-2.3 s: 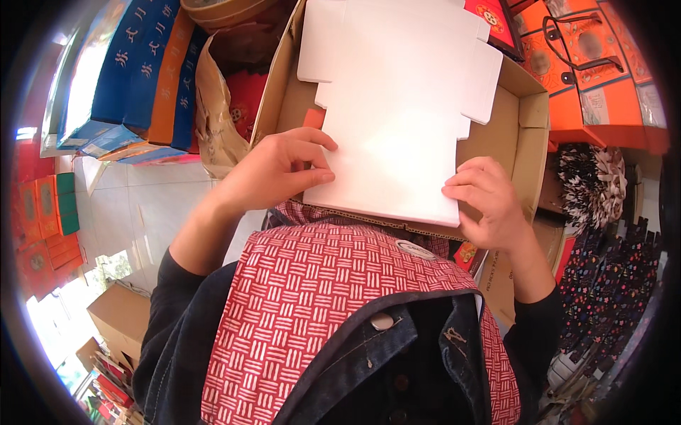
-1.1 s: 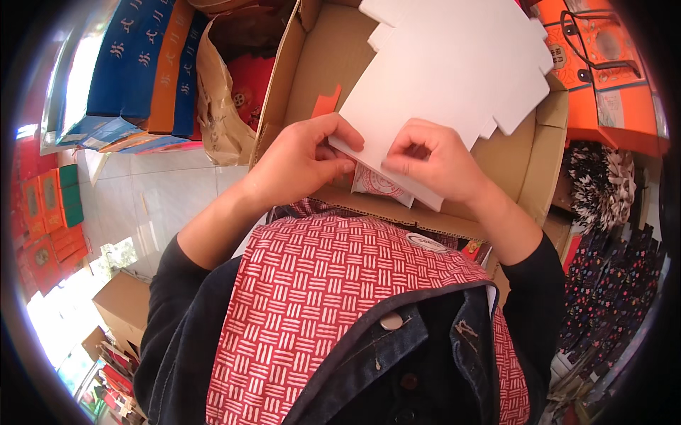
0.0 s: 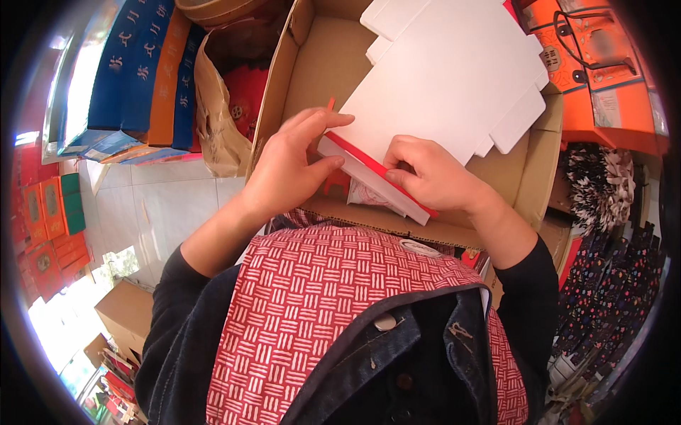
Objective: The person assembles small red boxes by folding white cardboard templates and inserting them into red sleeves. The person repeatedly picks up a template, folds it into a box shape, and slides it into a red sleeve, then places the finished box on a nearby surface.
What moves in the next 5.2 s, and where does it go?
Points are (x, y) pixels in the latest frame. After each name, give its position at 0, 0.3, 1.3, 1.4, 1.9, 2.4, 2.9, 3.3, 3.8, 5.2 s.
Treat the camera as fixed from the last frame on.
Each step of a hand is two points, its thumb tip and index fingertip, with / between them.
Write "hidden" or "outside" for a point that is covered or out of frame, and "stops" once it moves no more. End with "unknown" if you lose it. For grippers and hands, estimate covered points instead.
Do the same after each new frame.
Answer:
red and white folding box: (431, 106) (448, 83) (442, 136) (441, 130) (441, 178) (427, 185) (423, 189) (410, 181) (392, 171) (400, 178)
left hand: (335, 157)/(343, 133) (350, 127)/(347, 118) (386, 106)/(376, 115) (393, 93)/(389, 106) (404, 163)/(399, 137) (397, 171)/(389, 149) (399, 168)/(401, 160) (387, 148)/(393, 149) (372, 115)/(379, 122) (384, 124)/(387, 133)
right hand: (393, 175)/(394, 173) (447, 193)/(439, 182) (468, 66)/(431, 84) (467, 64)/(430, 73) (435, 119)/(425, 135) (417, 130)/(419, 143) (421, 131)/(419, 141) (422, 135)/(411, 129) (440, 136)/(412, 106) (426, 136)/(420, 131)

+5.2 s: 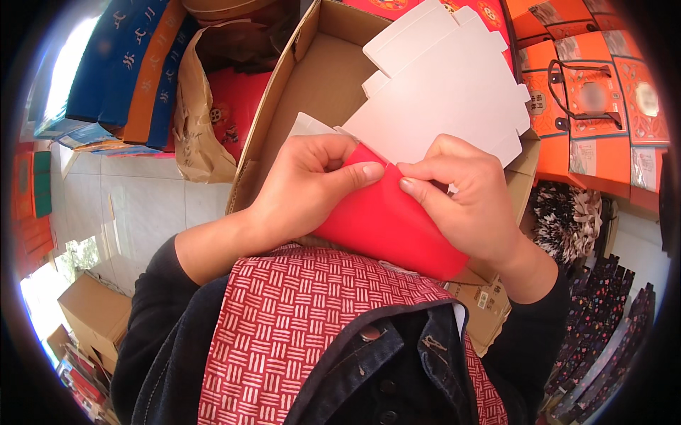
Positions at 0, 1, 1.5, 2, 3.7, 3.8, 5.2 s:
red and white folding box: (383, 218) (444, 146) (397, 110) (385, 107) (393, 104) (407, 111) (442, 176)
left hand: (376, 167)/(376, 173) (473, 4)/outside (394, 173)/(389, 141) (388, 174)/(380, 130) (399, 192)/(396, 152) (402, 200)/(399, 159) (446, 94)/(449, 67)
right hand: (412, 183)/(407, 177) (480, 203)/(484, 157) (403, 193)/(437, 141) (427, 170)/(422, 137) (416, 176)/(428, 137) (421, 173)/(431, 133) (516, 151)/(513, 116)

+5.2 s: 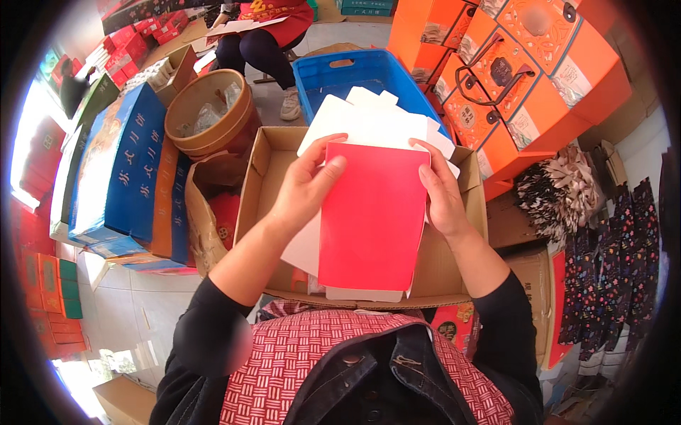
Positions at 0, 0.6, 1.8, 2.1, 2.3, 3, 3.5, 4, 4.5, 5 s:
left hand: (343, 160)/(345, 139) (345, 159)/(354, 149) (346, 163)/(339, 147) (346, 162)/(341, 139) (347, 162)/(350, 142) (340, 159)/(347, 153) (363, 173)/(363, 158) (366, 178)/(369, 158) (363, 172)/(361, 160) (351, 163)/(348, 159)
right hand: (421, 168)/(412, 144) (432, 140)/(423, 149) (381, 156)/(363, 146) (386, 148)/(365, 139) (386, 150)/(364, 140) (427, 156)/(417, 151) (396, 161)/(395, 157) (389, 153)/(388, 153) (384, 152)/(383, 153) (406, 157)/(394, 153)

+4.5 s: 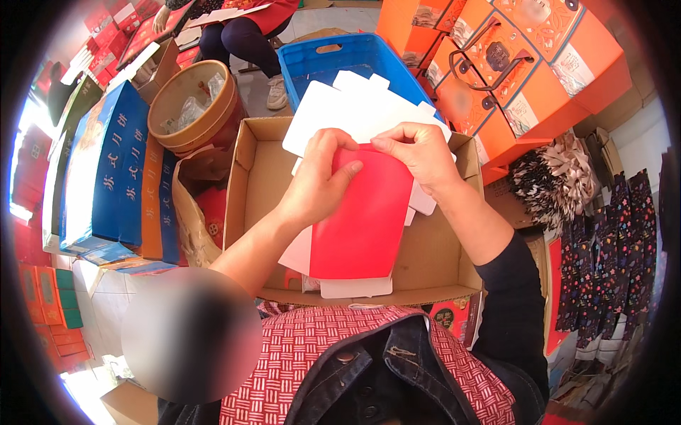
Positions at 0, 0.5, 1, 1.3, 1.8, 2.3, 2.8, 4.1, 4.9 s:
red and white folding box: (360, 218) (354, 215) (354, 215) (350, 217) (354, 213) (265, 67) (233, 95) (362, 171) (367, 195)
stack of white cardboard templates: (356, 108) (356, 108) (356, 108) (356, 108) (356, 108) (362, 180) (356, 196) (309, 139) (309, 139)
small red-printed white packet: (313, 285) (313, 285) (313, 285) (313, 285) (313, 285) (313, 285) (313, 285) (463, 185) hidden
left hand: (354, 163)/(352, 151) (341, 155)/(338, 150) (355, 159)/(349, 154) (346, 153)/(341, 152) (323, 137)/(330, 143) (207, 118)/(219, 115) (217, 122)/(232, 101) (290, 167)/(309, 166) (304, 184)/(304, 128)
right hand: (376, 141)/(375, 143) (400, 146)/(387, 142) (386, 143)/(391, 148) (387, 165)/(380, 151) (401, 150)/(391, 134) (421, 122)/(435, 102) (427, 203)/(419, 193) (475, 200)/(451, 154) (395, 193)/(439, 138)

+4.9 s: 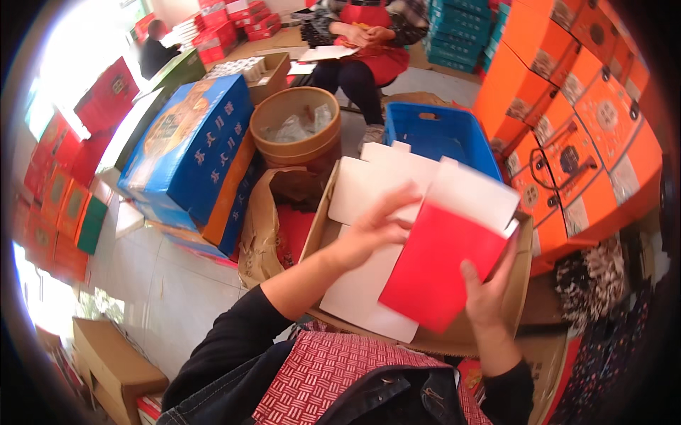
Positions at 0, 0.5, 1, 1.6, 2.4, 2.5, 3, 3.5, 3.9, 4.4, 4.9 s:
red and white folding box: (445, 258) (423, 291) (432, 282) (431, 286) (433, 286) (433, 288) (435, 289) (433, 293) (430, 297) (423, 292) (452, 212)
left hand: (405, 234)/(415, 188) (410, 225)/(426, 228) (418, 229)/(429, 229) (419, 234)/(424, 220) (417, 233)/(428, 215) (418, 235)/(430, 220) (419, 233)/(428, 235) (423, 239)/(429, 237) (439, 256)/(435, 239) (415, 219)/(420, 228) (423, 227)/(419, 219)
right hand: (468, 262)/(511, 226) (476, 250)/(461, 247) (488, 239)/(478, 240) (453, 238)/(437, 228) (444, 235)/(431, 223) (442, 238)/(430, 227) (478, 249)/(468, 240) (464, 242)/(454, 242) (469, 258)/(460, 254) (458, 258)/(450, 241) (457, 254)/(451, 236)

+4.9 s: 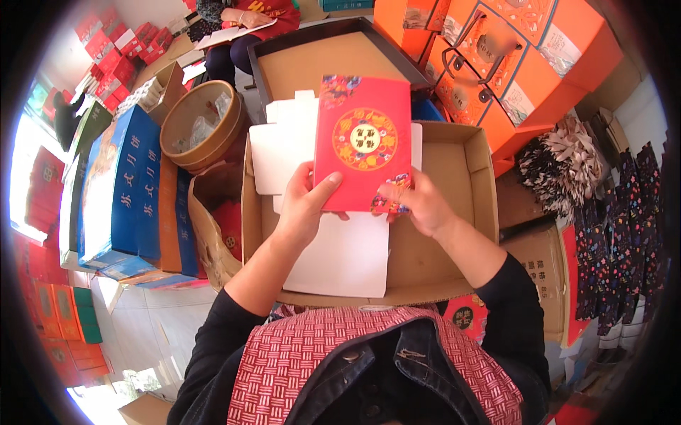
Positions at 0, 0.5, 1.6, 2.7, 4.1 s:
red and white folding box: (363, 143) (329, 39) hidden hidden (336, 79)
red and white folding box template: hidden (338, 187) (338, 187) (337, 226) (360, 249)
left hand: (334, 171)/(332, 165) (309, 45)/(307, 47) (286, 251)/(290, 226) (309, 296)/(301, 289) (318, 256)/(291, 194)
right hand: (383, 187)/(376, 169) (359, 238)/(353, 223) (388, 261)/(370, 254) (363, 298)/(372, 283) (369, 199)/(348, 213)

